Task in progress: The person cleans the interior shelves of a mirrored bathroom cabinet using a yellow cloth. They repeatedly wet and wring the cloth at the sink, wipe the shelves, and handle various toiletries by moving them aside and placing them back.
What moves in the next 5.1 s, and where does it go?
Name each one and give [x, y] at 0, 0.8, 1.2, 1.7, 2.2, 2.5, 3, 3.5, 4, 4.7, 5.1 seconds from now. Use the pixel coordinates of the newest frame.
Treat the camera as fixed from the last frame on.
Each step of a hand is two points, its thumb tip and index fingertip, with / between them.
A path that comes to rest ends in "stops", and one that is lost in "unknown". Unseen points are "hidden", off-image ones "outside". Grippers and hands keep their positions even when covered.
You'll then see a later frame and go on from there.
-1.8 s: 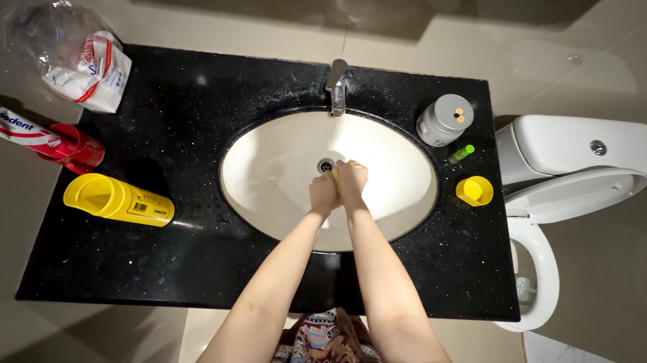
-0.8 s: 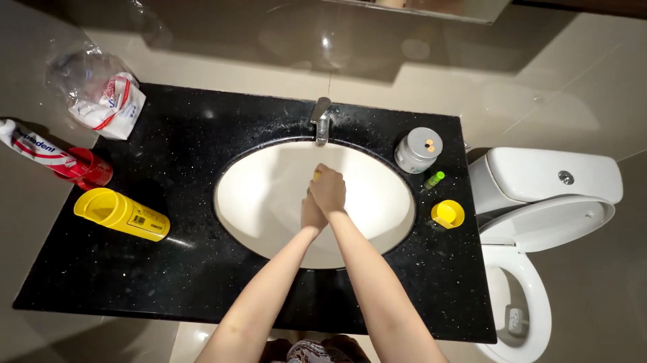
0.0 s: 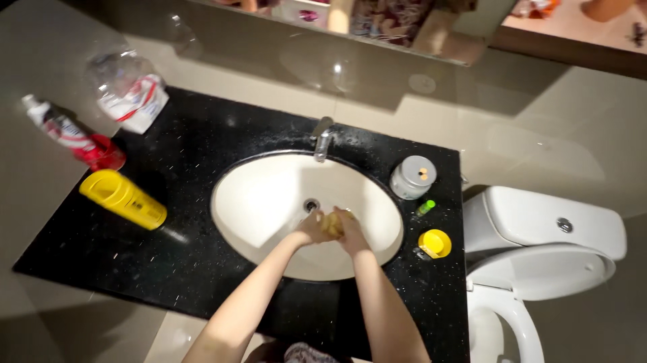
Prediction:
yellow cloth: [331, 225] [301, 211] [203, 165] [45, 92] [55, 79] [160, 125] [196, 167] [199, 171] [227, 168] [198, 151] [183, 142]
round white soap: hidden hidden outside outside outside outside outside outside [177, 142] [78, 147] [78, 147]
left hand: [332, 236]/[320, 217] [288, 201]/[283, 194] [211, 175]/[204, 156] [48, 101]/[53, 90] outside outside outside outside [194, 155]/[168, 121] outside outside
right hand: [335, 210]/[335, 211] [318, 187]/[311, 189] [250, 155]/[235, 156] [168, 107]/[177, 84] [119, 80]/[140, 61] [187, 125]/[203, 111] [205, 167]/[220, 156] [206, 170]/[221, 160] [235, 163]/[254, 158] [215, 146]/[232, 137] [203, 139]/[223, 128]

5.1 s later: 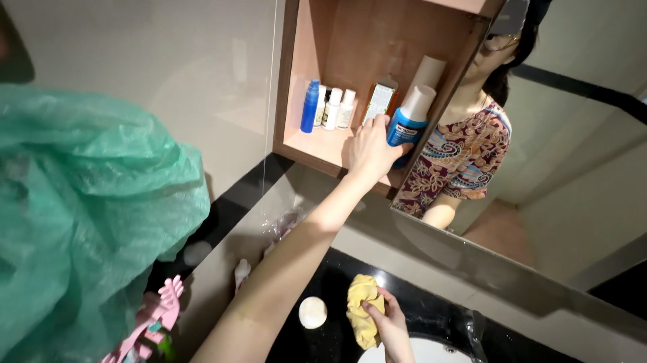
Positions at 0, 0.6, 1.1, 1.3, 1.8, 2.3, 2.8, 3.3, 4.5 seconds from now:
blue mouthwash bottle with white cap: [407, 126] [334, 252] [328, 277] stops
tall cream-white bottle: [427, 76] [427, 76] [427, 76] [427, 76] [427, 76] [427, 76] [427, 76] [427, 76] [340, 171]
amber pump bottle: [379, 103] [379, 103] [379, 103] [379, 103] [379, 103] [379, 103] [379, 103] [373, 118] [416, 291]
left hand: [407, 146]/[386, 121] [339, 269]/[325, 246] [332, 288]/[314, 263] [328, 262]/[313, 248] [301, 129]/[298, 124] [283, 173]/[284, 171] [298, 165]/[298, 164] [338, 128]/[339, 125] [356, 192]/[336, 160]
right hand: [366, 303]/[375, 290] [379, 307]/[391, 298] [366, 315]/[379, 307] [358, 310]/[377, 302] [337, 209]/[332, 202] [335, 109]/[340, 100] [366, 101]/[383, 85] [378, 76]/[403, 74] [418, 273]/[432, 255]

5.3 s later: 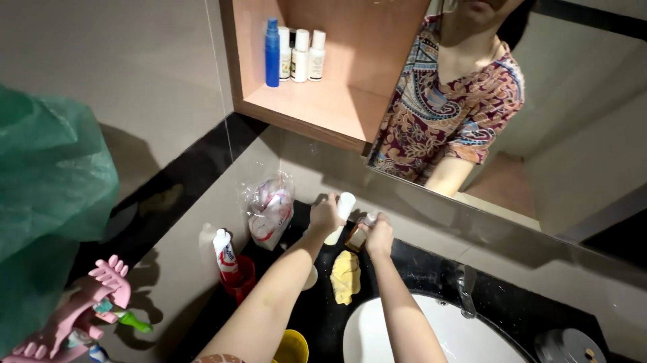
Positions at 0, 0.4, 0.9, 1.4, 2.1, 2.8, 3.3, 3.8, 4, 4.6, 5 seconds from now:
chrome faucet lever: [465, 277] [465, 277] [465, 277] [462, 271] [453, 254] [453, 254] [453, 254] [453, 254] [453, 254] [453, 254] [462, 261]
left hand: [343, 223]/[335, 197] [341, 231]/[325, 204] [382, 229]/[369, 211] [425, 321]/[418, 315] [437, 322]/[436, 321] [444, 334]/[441, 333] [429, 319]/[432, 321] [420, 317]/[425, 319] [414, 316]/[419, 318] [423, 314]/[427, 315] [442, 313]/[443, 314]
right hand: [360, 224]/[373, 218] [357, 239]/[374, 231] [437, 273]/[443, 268] [470, 264]/[462, 262] [454, 295]/[437, 290] [454, 316]/[438, 317] [444, 322]/[430, 324] [422, 311]/[414, 313] [419, 297]/[408, 300] [438, 306]/[429, 304] [461, 279]/[460, 264]

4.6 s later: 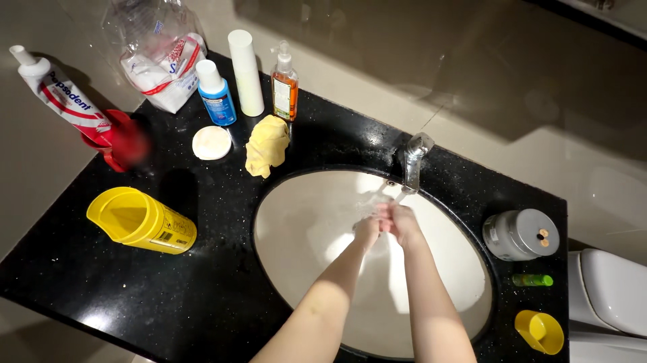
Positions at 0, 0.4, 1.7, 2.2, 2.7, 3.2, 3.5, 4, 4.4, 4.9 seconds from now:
chrome faucet lever: [419, 146] [423, 152] [408, 182] hidden hidden hidden hidden hidden hidden hidden
left hand: [381, 214]/[386, 216] [395, 214]/[398, 215] [321, 188]/[335, 177] outside outside outside unknown
right hand: [393, 206]/[384, 204] [416, 174]/[420, 156] [336, 180]/[328, 177] outside outside outside outside outside outside outside

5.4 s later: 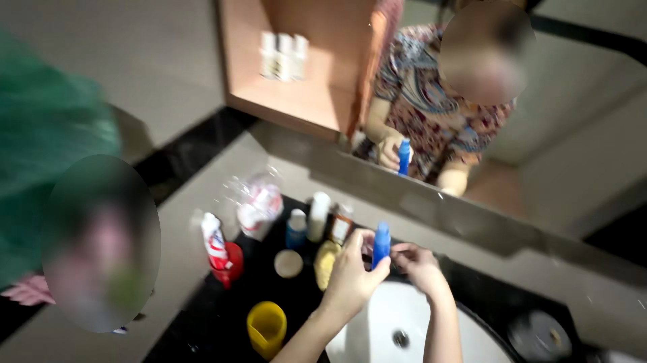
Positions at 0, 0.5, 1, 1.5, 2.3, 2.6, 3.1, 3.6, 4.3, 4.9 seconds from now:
slim blue spray bottle: [381, 247] [406, 299] [423, 296] [414, 301] [416, 295] [409, 302] [397, 298] [348, 240] [351, 235] [351, 235]
left hand: [386, 259]/[374, 241] [403, 308]/[400, 298] [419, 304]/[416, 292] [410, 302]/[410, 292] [414, 304]/[409, 292] [415, 313]/[408, 302] [405, 319]/[394, 308] [361, 307]/[356, 297] [299, 165]/[301, 161] [280, 75]/[267, 64]
right hand: [397, 252]/[396, 247] [425, 267]/[426, 255] [436, 285]/[434, 281] [415, 290]/[409, 290] [419, 286]/[420, 288] [403, 282]/[404, 283] [391, 289]/[394, 292] [343, 242]/[350, 240] [314, 205]/[315, 213] [298, 71]/[315, 48]

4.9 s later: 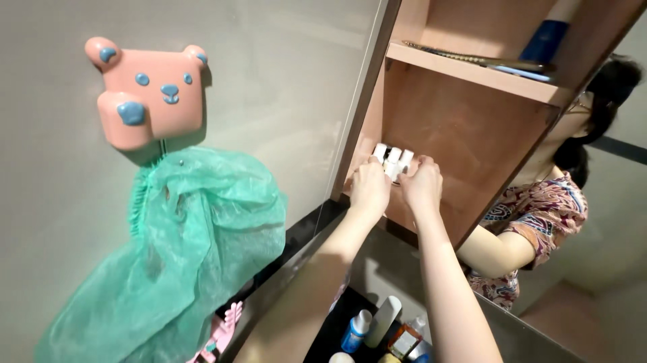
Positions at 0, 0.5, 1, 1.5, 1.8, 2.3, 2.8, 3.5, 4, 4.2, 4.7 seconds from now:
small white bottle: [378, 155] [386, 156] [390, 162] [371, 202] outside outside outside hidden hidden hidden hidden
pair of small white bottles: [397, 163] [405, 163] [404, 163] [421, 189] outside outside outside outside outside outside hidden
left hand: [386, 177]/[376, 166] [384, 168]/[377, 162] [384, 168]/[379, 166] [381, 215]/[362, 197] outside outside outside outside outside outside [429, 338]/[454, 350]
right hand: [401, 175]/[421, 159] [394, 176]/[417, 165] [395, 176]/[406, 169] [400, 198]/[413, 189] outside outside outside outside outside outside [459, 315]/[452, 299]

